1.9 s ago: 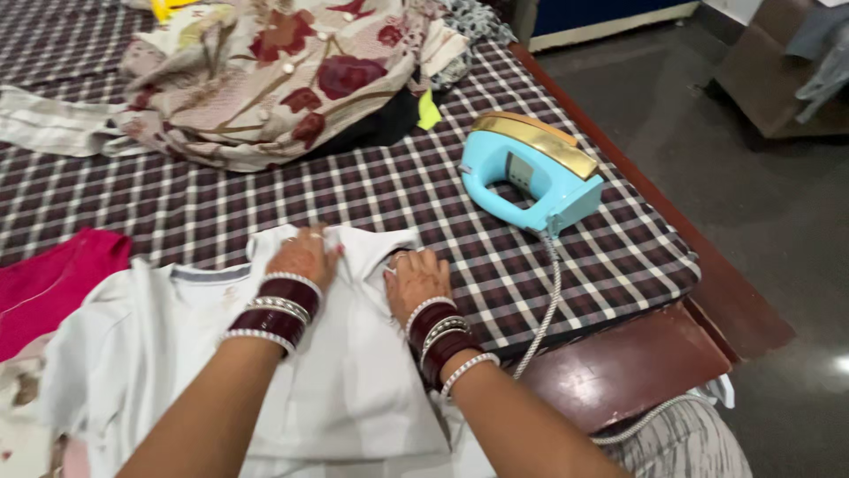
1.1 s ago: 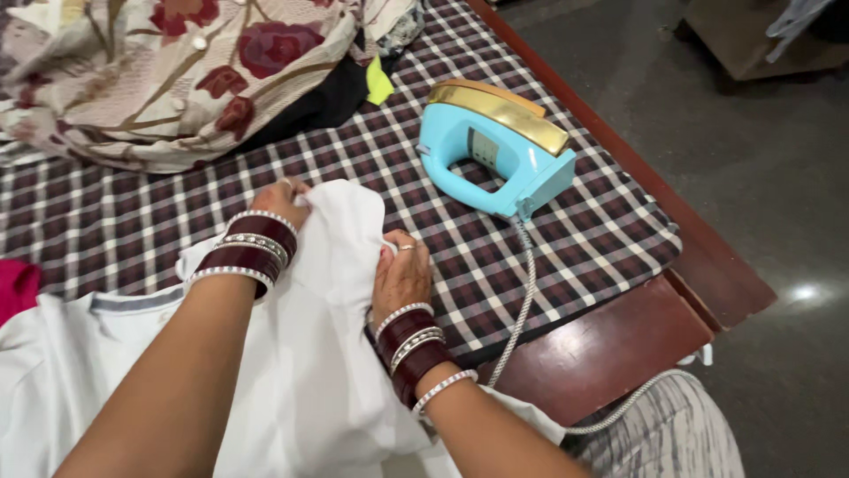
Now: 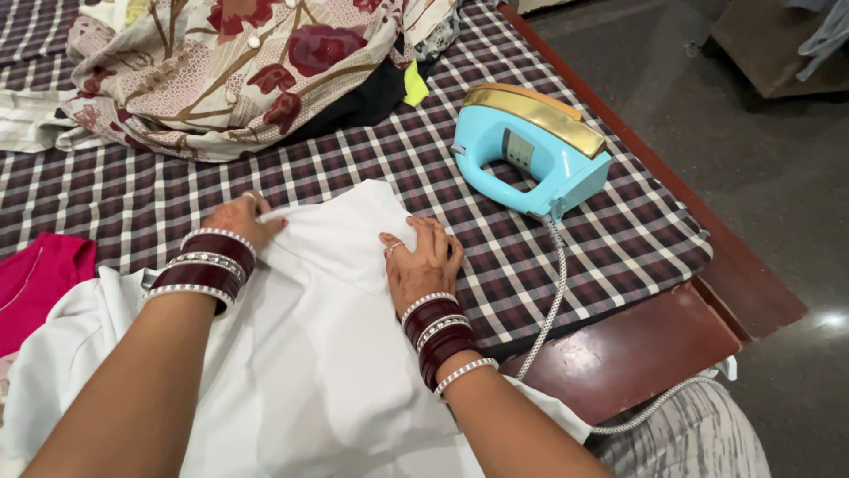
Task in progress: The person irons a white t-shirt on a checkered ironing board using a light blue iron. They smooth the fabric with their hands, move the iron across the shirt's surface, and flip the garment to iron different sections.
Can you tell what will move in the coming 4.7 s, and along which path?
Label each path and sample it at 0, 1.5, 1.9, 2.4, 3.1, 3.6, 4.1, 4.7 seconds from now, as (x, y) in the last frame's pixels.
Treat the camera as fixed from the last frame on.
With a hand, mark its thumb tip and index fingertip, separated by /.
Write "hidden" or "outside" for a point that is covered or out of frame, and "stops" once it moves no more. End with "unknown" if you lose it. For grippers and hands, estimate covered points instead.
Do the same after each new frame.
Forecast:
white t-shirt: (259, 358) (237, 373) (231, 368) (215, 373) stops
light blue iron: (533, 151) (533, 151) (533, 151) (533, 151) (532, 144) (408, 227) (340, 219) (364, 275)
left hand: (286, 223)/(261, 212) (314, 271)/(274, 234) (322, 270)/(279, 231) (314, 264)/(276, 229) (302, 260)/(275, 229) (283, 257)/(266, 227) (280, 263)/(262, 231) (273, 264)/(261, 230)
right hand: (388, 254)/(386, 236) (386, 247)/(393, 223) (332, 226)/(333, 192) (366, 244)/(383, 201) (491, 183)/(499, 170) (406, 193)/(410, 188) (327, 188)/(321, 129) (374, 258)/(313, 205)

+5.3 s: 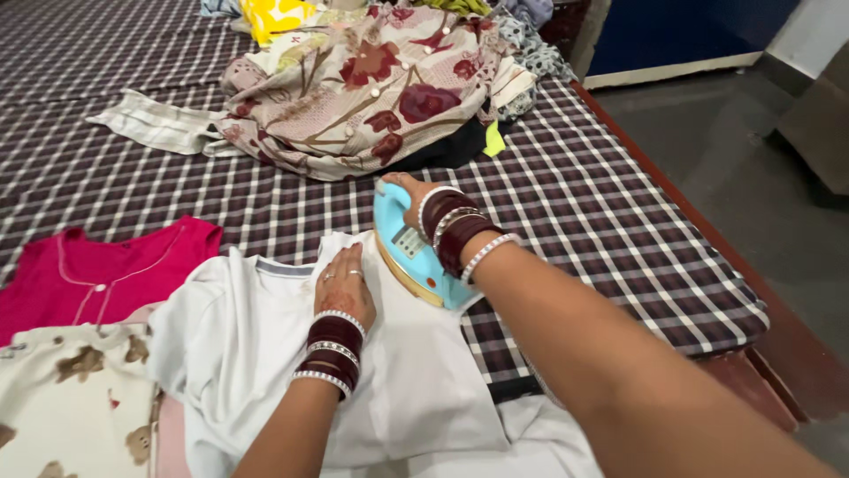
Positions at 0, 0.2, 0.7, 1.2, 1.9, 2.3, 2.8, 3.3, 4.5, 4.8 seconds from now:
light blue iron: (417, 248) (438, 266) (436, 267) (426, 263) (439, 323) (366, 276) (376, 325) (338, 291) (430, 252) (477, 280)
left hand: (355, 283)/(353, 245) (347, 265)/(321, 236) (306, 257)/(277, 243) (313, 260)/(301, 231) (304, 279)/(289, 260) (292, 299)/(282, 271) (286, 300)/(276, 282) (254, 281)/(264, 283) (374, 270)/(353, 246) (390, 270)/(372, 231)
right hand: (414, 215)/(385, 174) (436, 245)/(400, 195) (425, 248)/(392, 205) (418, 231)/(393, 187) (419, 299)/(374, 258) (359, 245)/(325, 204) (359, 303)/(320, 250) (301, 256)/(304, 212) (413, 224)/(402, 182) (465, 254)/(444, 205)

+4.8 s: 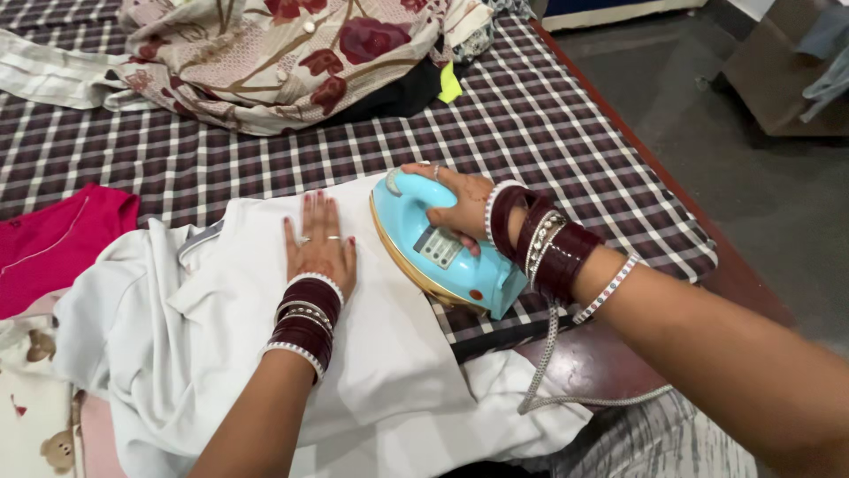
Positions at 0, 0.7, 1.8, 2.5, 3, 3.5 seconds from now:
light blue iron: (440, 247) (420, 208) (405, 217) (414, 234) (356, 331) (294, 256)
left hand: (351, 238)/(328, 196) (368, 243)/(344, 210) (279, 236)/(263, 206) (300, 270)/(264, 234) (238, 253)/(241, 234) (213, 257)/(224, 236)
right hand: (430, 218)/(406, 164) (405, 176)/(392, 128) (386, 185)/(365, 140) (396, 202)/(381, 149) (327, 304)/(296, 239) (265, 213)/(263, 157)

